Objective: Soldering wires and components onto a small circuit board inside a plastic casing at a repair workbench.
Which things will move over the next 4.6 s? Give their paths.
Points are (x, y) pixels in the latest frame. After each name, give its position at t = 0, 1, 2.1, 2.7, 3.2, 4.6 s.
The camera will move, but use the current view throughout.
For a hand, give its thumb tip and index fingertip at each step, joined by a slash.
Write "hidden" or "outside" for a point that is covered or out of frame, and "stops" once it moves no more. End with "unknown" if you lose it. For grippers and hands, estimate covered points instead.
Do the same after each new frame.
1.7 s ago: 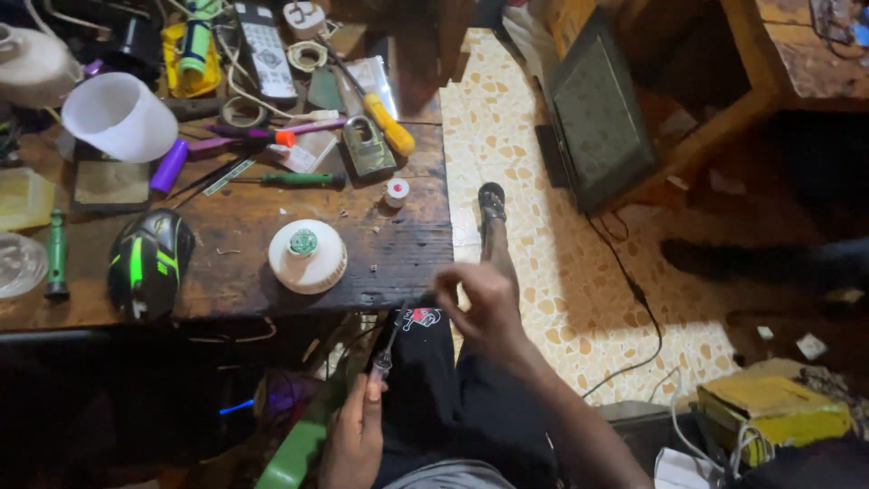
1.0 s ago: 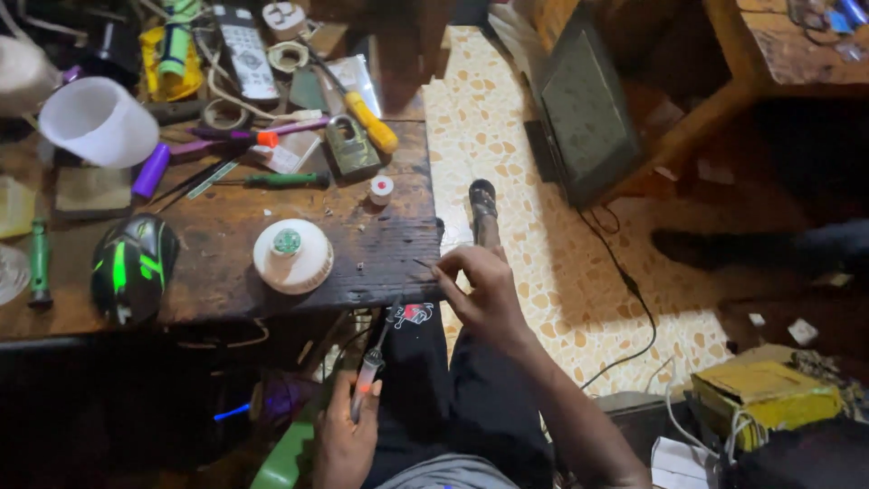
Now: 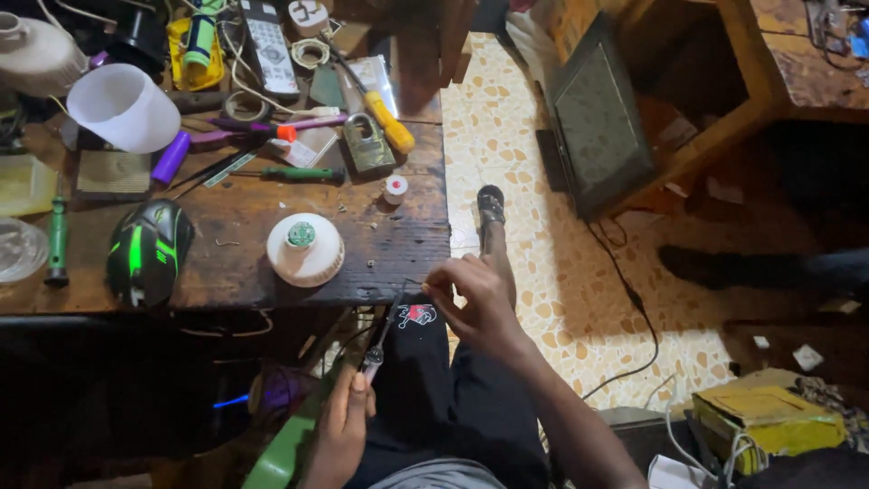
soldering iron with translucent handle: (373, 359) (364, 362) (319, 384) (316, 384) (348, 369) (545, 299)
small metal scalpel blade: (415, 283) (408, 290) (395, 242) stops
left hand: (357, 379)/(366, 409) (340, 365)/(363, 405) (297, 390)/(333, 424) (294, 395)/(331, 427) (323, 380)/(358, 412) (214, 277)/(219, 267)
right hand: (429, 282)/(435, 288) (429, 275)/(428, 286) (375, 271)/(369, 272) (371, 278)/(367, 275) (399, 281)/(407, 275) (578, 323)/(563, 308)

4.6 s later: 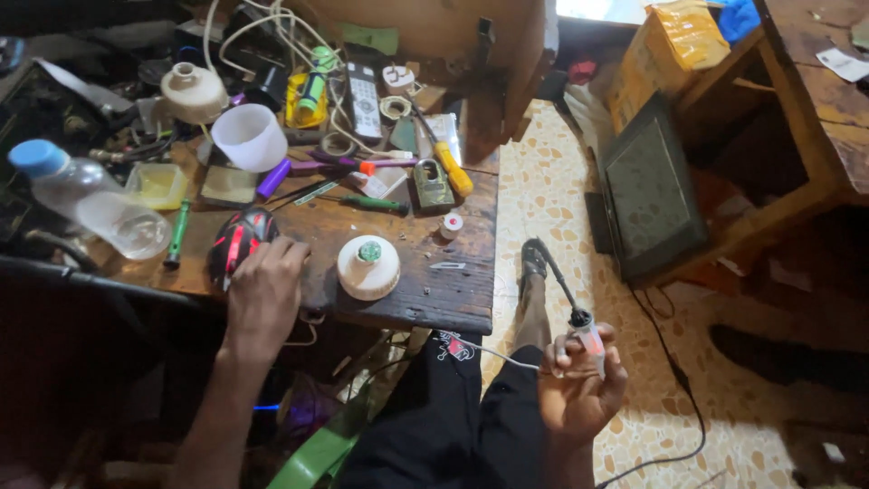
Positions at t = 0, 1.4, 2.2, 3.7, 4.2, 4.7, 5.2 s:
soldering iron with translucent handle: (584, 326) (485, 355) (480, 360) (508, 325) (510, 316) (514, 316) (510, 311)
white plastic bulb casing with green circuit board: (368, 266) (368, 266) (368, 266) (368, 266) (341, 248) stops
left hand: (299, 264)/(304, 256) (444, 365)/(451, 363) (440, 369)/(448, 372) (430, 324)/(437, 325) (438, 297)/(432, 283) (427, 278)/(423, 278) (426, 276)/(424, 272)
right hand: (614, 352)/(600, 337) (443, 395)/(477, 397) (465, 400)/(477, 400) (485, 364)/(507, 368) (490, 354)/(505, 354) (494, 351)/(507, 351) (487, 346)/(502, 346)

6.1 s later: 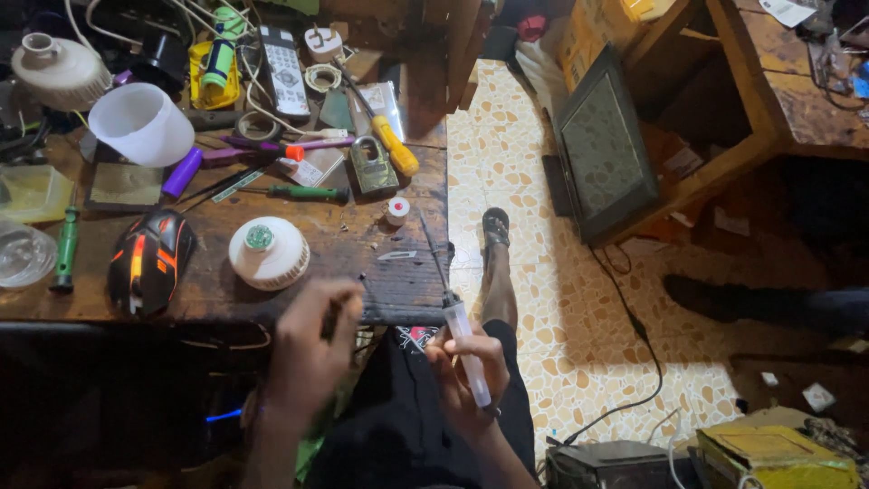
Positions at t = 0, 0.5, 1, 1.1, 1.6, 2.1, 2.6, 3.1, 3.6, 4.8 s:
soldering iron with translucent handle: (454, 308) (416, 309) (406, 285) (424, 288) (444, 311) (442, 301) (435, 303) (432, 318) (427, 322) (425, 321)
left hand: (360, 303)/(363, 296) (386, 359)/(393, 364) (370, 329)/(378, 330) (361, 317)/(363, 321) (344, 284)/(343, 287) (365, 294)/(365, 289) (332, 279)/(337, 273) (333, 273)/(333, 268) stops
right hand: (431, 354)/(449, 352) (398, 358)/(416, 360) (391, 334)/(403, 333) (421, 331)/(421, 318) (448, 332)/(464, 319) (447, 317)/(460, 307) (442, 323)/(454, 309) (440, 335)/(450, 322) (434, 337)/(445, 324) (431, 336)/(443, 325)

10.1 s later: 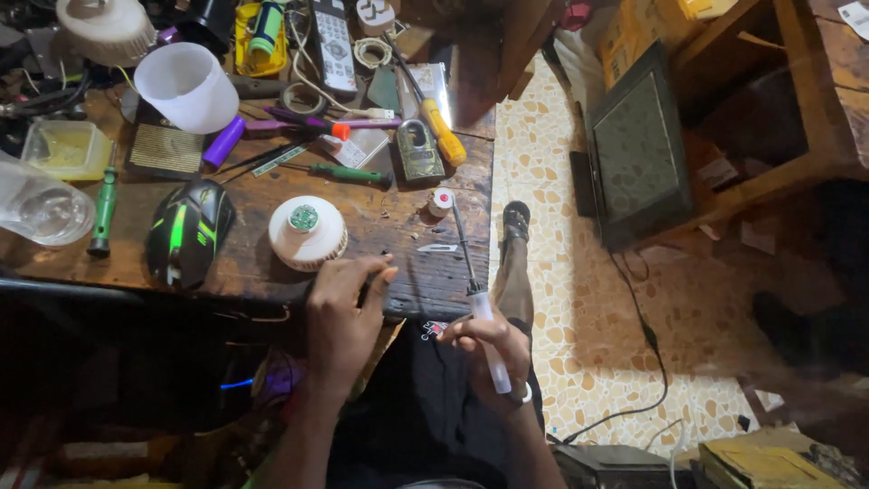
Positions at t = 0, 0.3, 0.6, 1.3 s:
soldering iron with translucent handle: (479, 300) (484, 308) (492, 311) (497, 315)
right hand: (467, 345)/(458, 336) (472, 347)/(463, 341) (482, 348)/(470, 342) (494, 354)/(477, 336)

